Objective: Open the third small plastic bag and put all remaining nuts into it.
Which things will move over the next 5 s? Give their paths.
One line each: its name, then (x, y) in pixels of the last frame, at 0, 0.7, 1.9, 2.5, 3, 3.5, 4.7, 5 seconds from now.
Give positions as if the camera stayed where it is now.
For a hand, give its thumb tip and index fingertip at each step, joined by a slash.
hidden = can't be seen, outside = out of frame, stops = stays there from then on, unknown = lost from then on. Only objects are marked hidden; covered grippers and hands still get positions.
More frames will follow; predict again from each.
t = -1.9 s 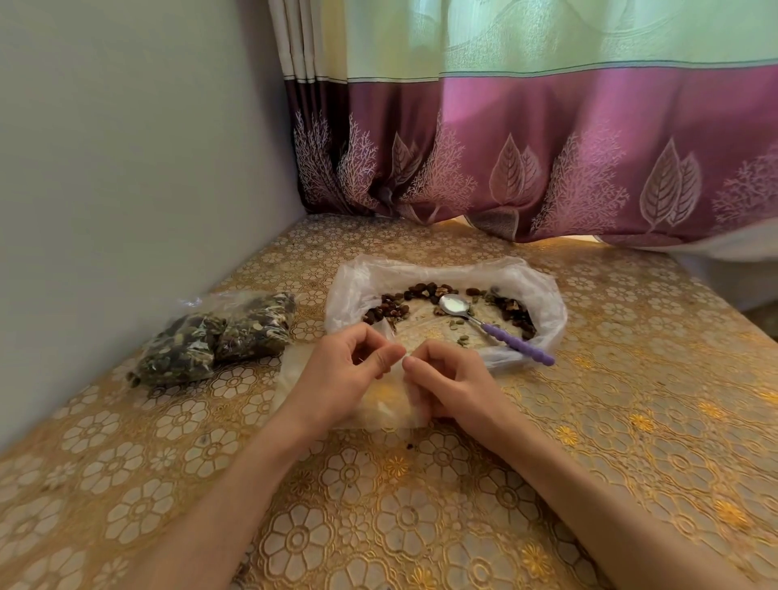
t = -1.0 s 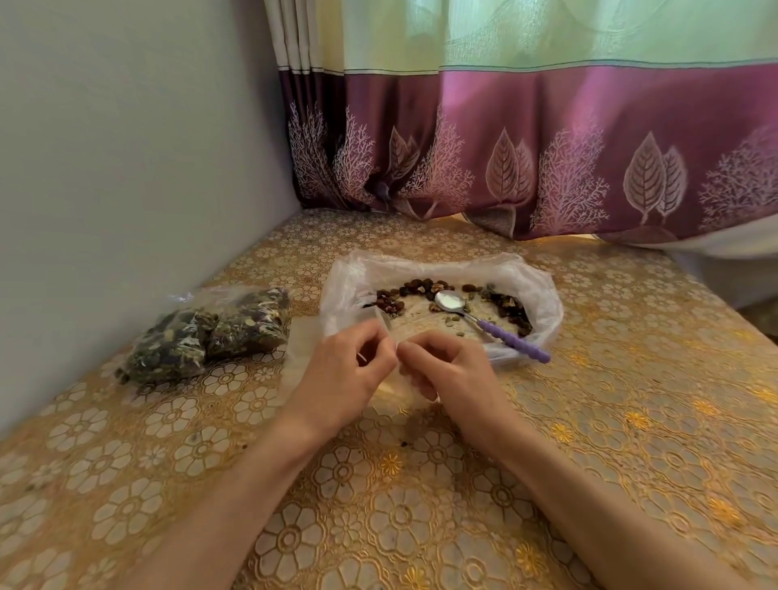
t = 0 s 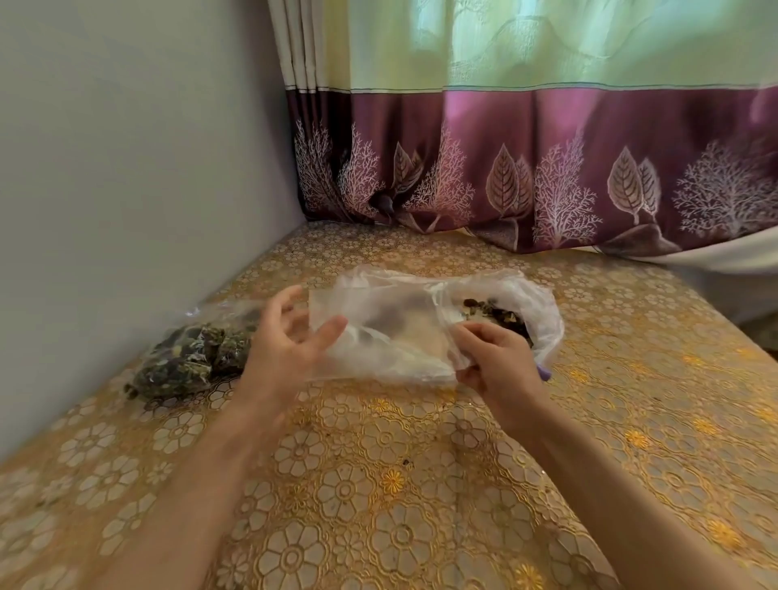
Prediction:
small clear zip bag: (379, 335) (378, 341) (346, 370) (352, 359) (313, 352) (344, 347) (338, 356) (342, 364)
metal spoon with purple handle: (491, 346) (491, 346) (491, 346) (491, 346) (487, 341) (460, 270) (461, 322) (448, 325)
left hand: (347, 314)/(308, 280) (335, 321)/(325, 290) (424, 412)/(394, 303) (408, 371)/(374, 316) (347, 324)/(343, 304) (395, 374)/(361, 303) (386, 397)/(343, 308) (379, 395)/(354, 321)
right hand: (446, 328)/(440, 340) (438, 338)/(431, 324) (382, 381)/(380, 322) (445, 319)/(438, 319) (501, 364)/(523, 370) (476, 299)/(458, 309) (489, 294)/(476, 322) (467, 301)/(452, 327)

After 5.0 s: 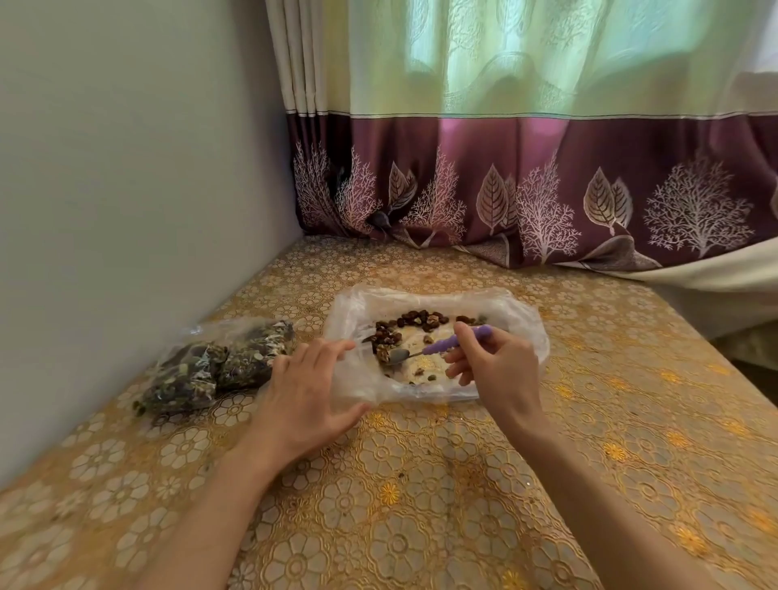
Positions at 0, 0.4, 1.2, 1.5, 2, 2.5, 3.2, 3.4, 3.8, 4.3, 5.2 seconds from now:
small clear zip bag: (340, 382) (333, 379) (320, 374) (314, 378) (295, 374) (291, 374) (297, 375) (298, 375) (299, 374) (301, 373) (294, 374)
metal spoon with purple handle: (440, 346) (421, 328) (432, 313) (421, 308) (362, 308) (428, 273) (457, 314) (447, 316) (451, 325) (419, 324) (367, 284)
left hand: (376, 412)/(352, 340) (375, 392)/(361, 337) (358, 372)/(331, 332) (353, 368)/(330, 333) (350, 350)/(311, 313) (339, 339)/(293, 307) (348, 348)/(306, 308) (347, 349)/(307, 307) (345, 347)/(307, 308) (347, 347)/(303, 310) (324, 330)/(289, 306)
right hand: (458, 323)/(444, 348) (437, 313)/(420, 329) (470, 309)/(459, 312) (453, 291)/(442, 300) (403, 304)/(385, 297) (472, 260)/(454, 274) (465, 305)/(454, 310) (459, 313)/(445, 314) (471, 324)/(454, 326) (441, 326)/(423, 327) (412, 270)/(397, 279)

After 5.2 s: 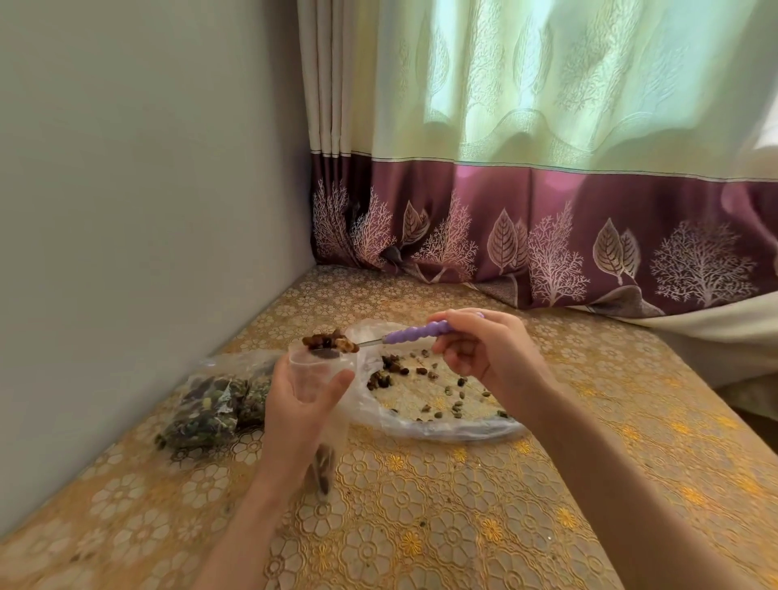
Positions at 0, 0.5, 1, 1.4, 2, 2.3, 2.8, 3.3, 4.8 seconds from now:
small clear zip bag: (321, 416) (322, 418) (312, 405) (319, 408) (322, 407) (331, 407) (347, 406) (345, 407) (303, 404)
metal spoon with purple handle: (401, 335) (387, 332) (457, 339) (490, 361) (430, 357) (421, 367) (446, 339) (429, 332) (415, 375)
large translucent white plastic bag with rolled rim: (444, 381) (444, 381) (444, 381) (444, 381) (444, 381) (428, 383) stops
left hand: (358, 377)/(314, 345) (360, 376)/(314, 339) (339, 369)/(317, 331) (349, 376)/(322, 331) (355, 382)/(315, 335) (368, 389)/(336, 359) (379, 401)/(343, 362) (374, 401)/(337, 358) (321, 369)/(300, 358)
right hand: (440, 319)/(425, 327) (432, 317)/(410, 312) (485, 329)/(472, 338) (513, 333)/(491, 354) (449, 342)/(425, 356) (447, 358)/(431, 372) (478, 340)/(465, 341) (471, 315)/(455, 325) (436, 357)/(414, 374)

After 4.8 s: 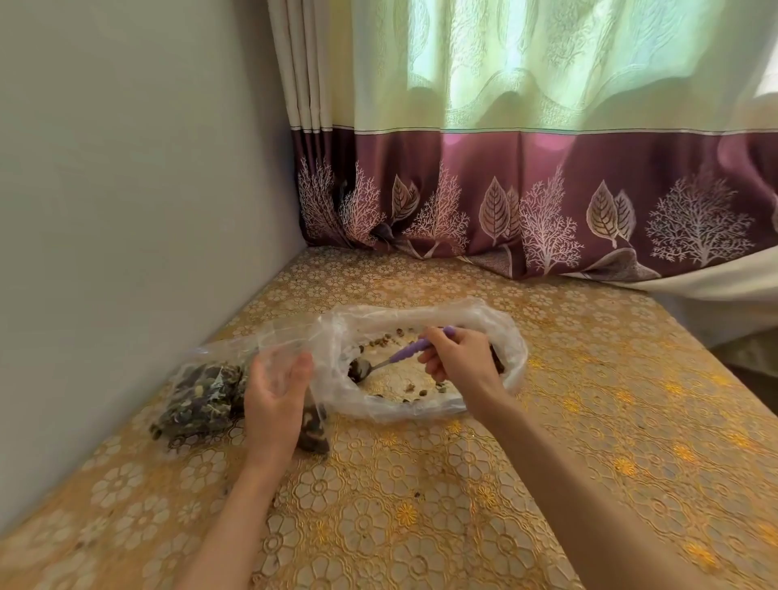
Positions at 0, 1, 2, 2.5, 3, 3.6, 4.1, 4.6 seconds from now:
small clear zip bag: (295, 387) (304, 390) (311, 392) (336, 401) (357, 400) stops
metal spoon with purple handle: (405, 352) (423, 366) (378, 311) (501, 362) (534, 365) (507, 350) (498, 356) (453, 326)
left hand: (310, 352)/(290, 341) (324, 363)/(312, 347) (335, 360)/(314, 350) (363, 370)/(349, 351) (366, 376)/(366, 375) (366, 376)/(366, 380) (375, 384)/(364, 372) (378, 391)/(360, 368)
right hand: (426, 333)/(403, 351) (448, 367)/(437, 369) (419, 302)/(401, 296) (550, 336)/(527, 358) (575, 339)/(561, 358) (532, 339)/(518, 350) (522, 353)/(510, 357) (501, 313)/(483, 324)

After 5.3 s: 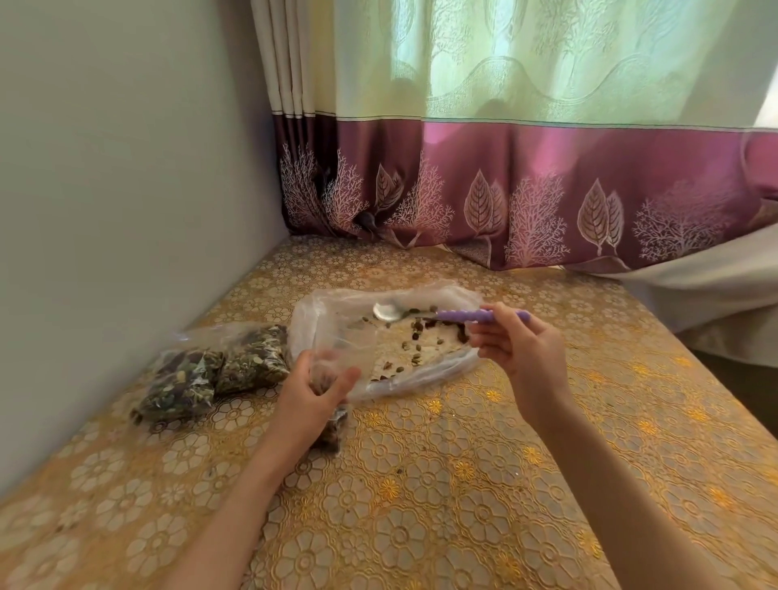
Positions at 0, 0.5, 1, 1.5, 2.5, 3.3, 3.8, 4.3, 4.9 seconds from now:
small clear zip bag: (336, 382) (338, 382) (339, 385) (341, 385) (339, 388) (352, 388) stops
metal spoon with purple handle: (452, 315) (475, 342) (484, 322) (478, 334) (430, 320) (465, 365) (501, 360) (502, 342) (479, 326)
left hand: (362, 371)/(344, 352) (361, 370)/(346, 355) (364, 368)/(348, 358) (366, 368)/(348, 363) (371, 381)/(349, 361) (371, 377)/(356, 370) stops
right hand: (491, 306)/(476, 315) (504, 337)/(486, 345) (505, 315)/(491, 318) (494, 334)/(487, 336) (472, 315)/(455, 309) (509, 336)/(487, 363) (544, 336)/(520, 356) (534, 324)/(519, 338) (514, 316)/(498, 324)

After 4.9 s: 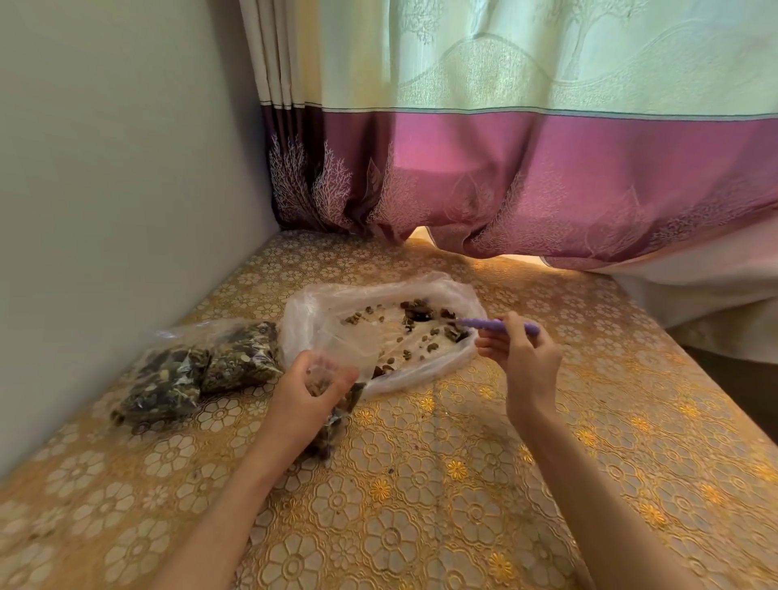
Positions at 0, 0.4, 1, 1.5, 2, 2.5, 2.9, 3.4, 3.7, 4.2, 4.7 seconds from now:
metal spoon with purple handle: (472, 322) (416, 316) (446, 308) (504, 340) (479, 325) (467, 323) (419, 303) (406, 297) (464, 303) (494, 321) (447, 342)
left hand: (360, 372)/(343, 368) (356, 372)/(338, 359) (360, 363)/(341, 349) (354, 365)/(339, 365) (353, 365)/(338, 375) (355, 369)/(342, 370) (350, 365)/(338, 360) (350, 362)/(338, 355) (338, 354)/(333, 349) stops
right hand: (507, 313)/(491, 321) (459, 295)/(443, 307) (487, 294)/(470, 303) (542, 321)/(519, 338) (495, 312)/(482, 319) (497, 315)/(479, 323) (462, 279)/(445, 289) (449, 283)/(433, 284) (501, 283)/(486, 296) (525, 303)/(508, 316) (478, 318)/(464, 333)

